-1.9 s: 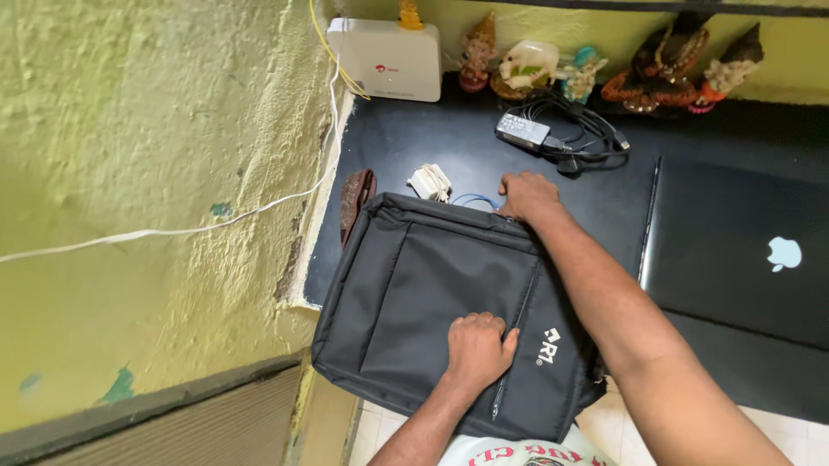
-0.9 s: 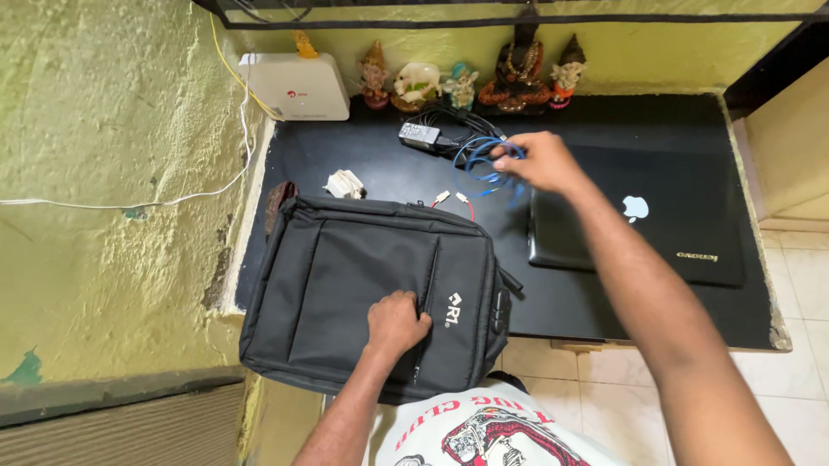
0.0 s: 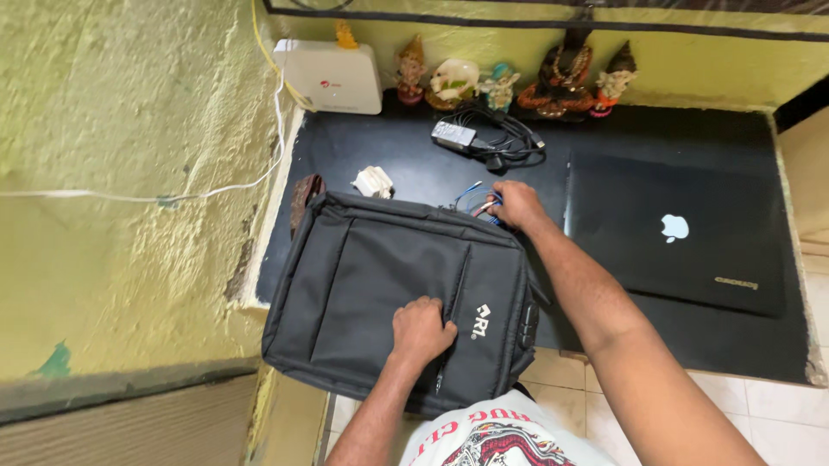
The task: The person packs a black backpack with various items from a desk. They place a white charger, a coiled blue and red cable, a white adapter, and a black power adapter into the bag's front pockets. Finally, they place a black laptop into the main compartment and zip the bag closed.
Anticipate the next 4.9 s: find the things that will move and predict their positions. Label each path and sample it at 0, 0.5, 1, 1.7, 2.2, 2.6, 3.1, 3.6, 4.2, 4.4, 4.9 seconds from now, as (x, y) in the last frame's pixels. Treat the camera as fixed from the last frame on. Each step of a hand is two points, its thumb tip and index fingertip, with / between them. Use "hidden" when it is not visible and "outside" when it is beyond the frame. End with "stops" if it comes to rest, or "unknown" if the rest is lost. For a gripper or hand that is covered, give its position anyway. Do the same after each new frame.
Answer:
black backpack: (399, 302) (408, 302) (428, 299) (456, 285) (444, 280) (441, 286) (421, 291) (425, 297) (409, 297) (415, 296) (412, 279)
coiled blue and red cables: (482, 205) (517, 209) (560, 215) (504, 300) (487, 297) (484, 317) hidden hidden hidden hidden hidden
left hand: (450, 324)/(437, 313) (457, 327)/(439, 314) (461, 315)/(452, 316) (463, 298)/(453, 303) (459, 297)/(450, 300) (461, 303)/(451, 303) (464, 319)/(456, 314) (472, 320)/(464, 314) (464, 318)/(457, 313) (468, 315)/(462, 310) (465, 299)/(458, 298)
right hand: (489, 210)/(493, 198) (532, 199)/(535, 188) (581, 208)/(575, 194) (508, 288)/(503, 279) (492, 281)/(492, 269) (467, 296)/(464, 282) (412, 309)/(404, 302) (413, 295)/(404, 293) (433, 305)/(430, 299) (427, 311)/(425, 304) (488, 315)/(477, 303)

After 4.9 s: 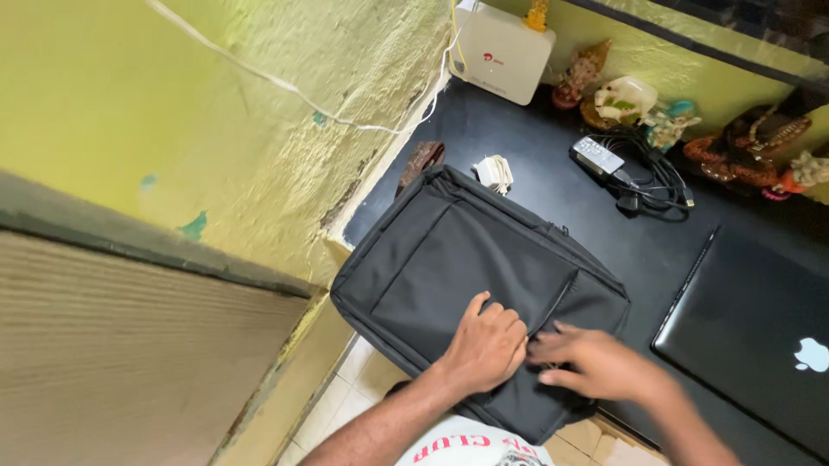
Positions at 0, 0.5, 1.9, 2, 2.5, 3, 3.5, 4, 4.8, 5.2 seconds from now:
black backpack: (477, 298) (462, 285) (511, 295) (521, 296) (544, 302) (511, 309) (509, 303) (515, 299) (486, 281) (483, 273)
white charger: (492, 173) (491, 167) (639, 359) (617, 337) (573, 316) (592, 320) (610, 324) (627, 328) (653, 259) (653, 259)
black power adapter with cord: (631, 173) (631, 173) (631, 173) (631, 173) (631, 173) (631, 173) (631, 173) (631, 173) (625, 175) (605, 194)
left hand: (524, 342)/(516, 338) (522, 337)/(512, 335) (564, 300)/(553, 295) (566, 315)/(555, 300) (550, 303)/(537, 296) (532, 312)/(524, 306) (545, 326)/(535, 319) (553, 322)/(544, 320) (530, 317)/(531, 297) (529, 316)/(530, 295)
right hand: (540, 369)/(531, 350) (482, 175)/(511, 146) (659, 375)/(645, 334) (630, 357)/(632, 316) (570, 338)/(588, 304) (476, 314)/(468, 291) (464, 315)/(454, 292) (639, 339)/(639, 303) (593, 204)/(632, 164) (597, 213)/(610, 201)

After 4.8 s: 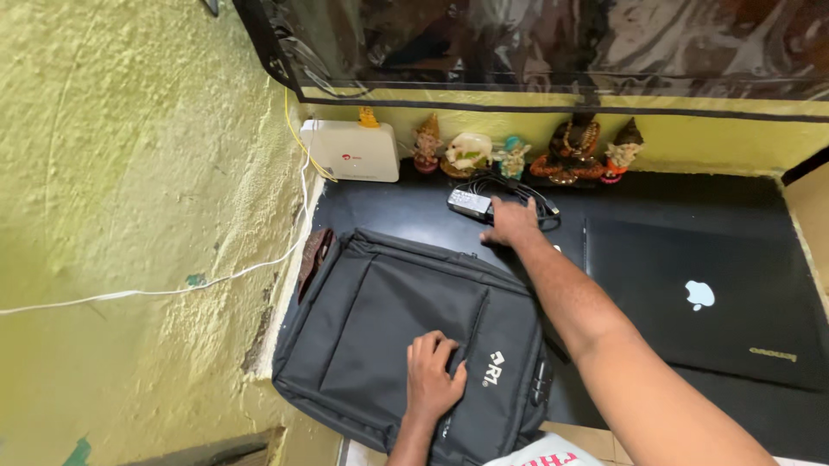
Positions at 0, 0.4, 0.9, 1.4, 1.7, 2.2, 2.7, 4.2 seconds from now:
black backpack: (412, 347) (407, 341) (416, 348) (441, 359) (455, 364) (437, 369) (413, 355) (446, 360)
black power adapter with cord: (499, 203) (492, 223) (532, 213) (529, 364) (525, 362) (484, 328) hidden hidden
left hand: (462, 363)/(455, 345) (462, 362)/(453, 343) (466, 360)/(457, 343) (460, 361)/(452, 356) (466, 354)/(458, 352) (458, 364)/(450, 364) (444, 362)/(436, 364) (455, 381)/(447, 379)
right hand: (483, 237)/(497, 194) (490, 243)/(496, 228) (528, 238)/(526, 226) (546, 397)/(527, 362) (537, 389)/(522, 354) (427, 351)/(426, 345) (406, 356)/(406, 353) (434, 381)/(435, 373)

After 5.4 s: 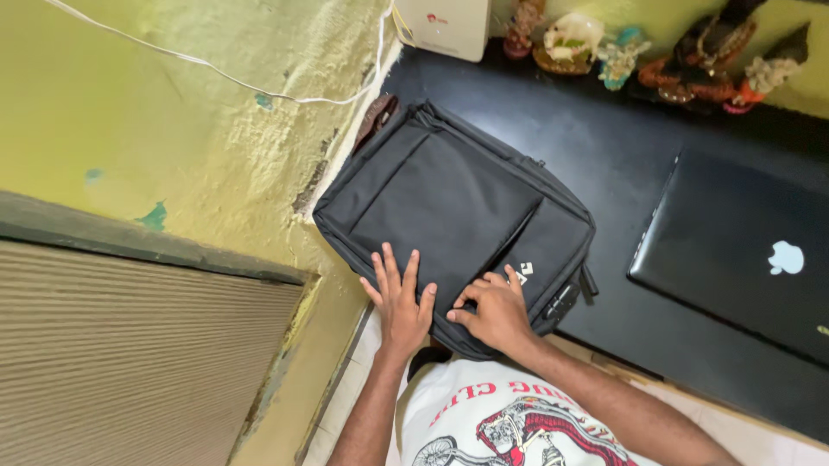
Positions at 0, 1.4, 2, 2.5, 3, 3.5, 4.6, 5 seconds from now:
black backpack: (453, 227) (440, 234) (446, 226) (484, 199) (491, 205) (484, 201) (485, 186) (497, 188)
left hand: (434, 286)/(415, 253) (434, 291)/(410, 257) (396, 266)/(365, 246) (409, 222)/(386, 199) (383, 251)/(374, 246) (403, 231)/(393, 220) (409, 297)/(413, 295) (517, 325)/(512, 308)
right hand: (451, 317)/(461, 306) (535, 184)/(541, 179) (564, 224)/(574, 204) (599, 220)/(605, 202) (501, 337)/(512, 281) (513, 286)/(521, 253) (515, 323)/(512, 311) (591, 302)/(613, 277)

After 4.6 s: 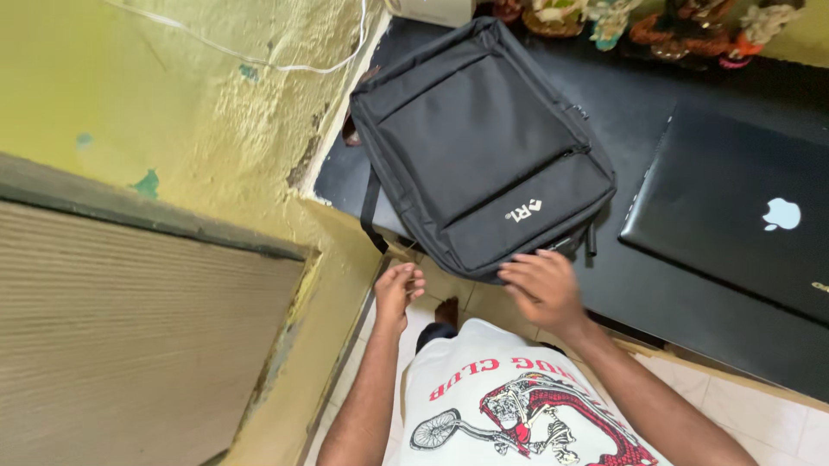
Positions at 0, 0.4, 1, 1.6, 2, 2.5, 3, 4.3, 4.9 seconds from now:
black backpack: (482, 149) (493, 151) (473, 156) (468, 153) (472, 144) (473, 160) (467, 162) (471, 151) (472, 150)
left hand: (411, 268)/(414, 266) (511, 285)/(506, 266) (486, 222)/(493, 212) (534, 250)/(534, 212) (535, 247)/(531, 212) (564, 178)/(566, 157) (578, 150)/(578, 124) (596, 173)/(606, 147) (627, 178)/(612, 178)
right hand: (512, 287)/(508, 273) (590, 269)/(614, 243) (569, 273)/(574, 246) (566, 204)/(577, 179) (603, 162)/(607, 135) (589, 137)/(585, 116) (592, 134)/(586, 117) (620, 206)/(620, 195) (611, 203)/(614, 202)

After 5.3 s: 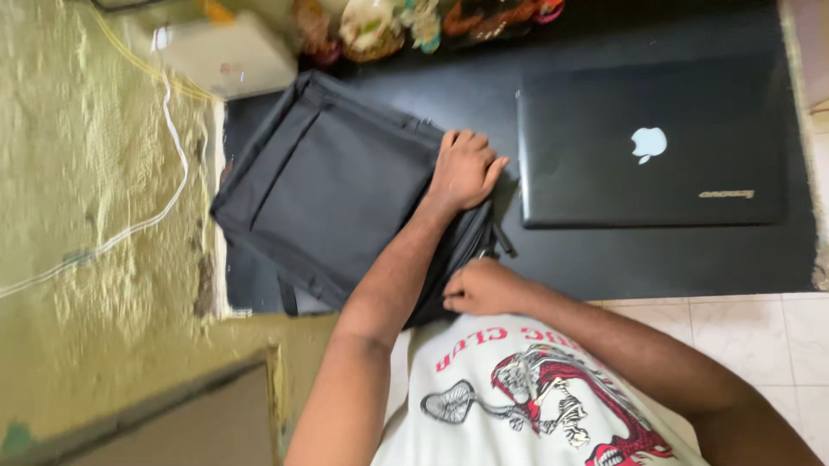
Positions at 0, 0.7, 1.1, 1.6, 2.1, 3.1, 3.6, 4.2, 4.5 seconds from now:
black backpack: (356, 194) (356, 205) (360, 196) (369, 189) (360, 198) (343, 209) stops
black laptop: (649, 145) (649, 145) (649, 145) (649, 145) (649, 145) (649, 145) (649, 145) (609, 141) (610, 142)
left hand: (505, 156)/(491, 160) (442, 300)/(435, 317) (447, 295)/(446, 308) (374, 322)/(373, 329) (405, 326)/(378, 284) (344, 266)/(328, 248) (502, 292)/(493, 234) (539, 168)/(488, 129) (547, 160)/(487, 125)
right hand: (452, 306)/(450, 297) (457, 309)/(438, 296) (436, 271)/(452, 287) (458, 244)/(463, 260) (452, 245)/(463, 263) (475, 267)/(471, 231) (680, 169)/(754, 131) (707, 163)/(752, 139) (721, 145)/(756, 134)

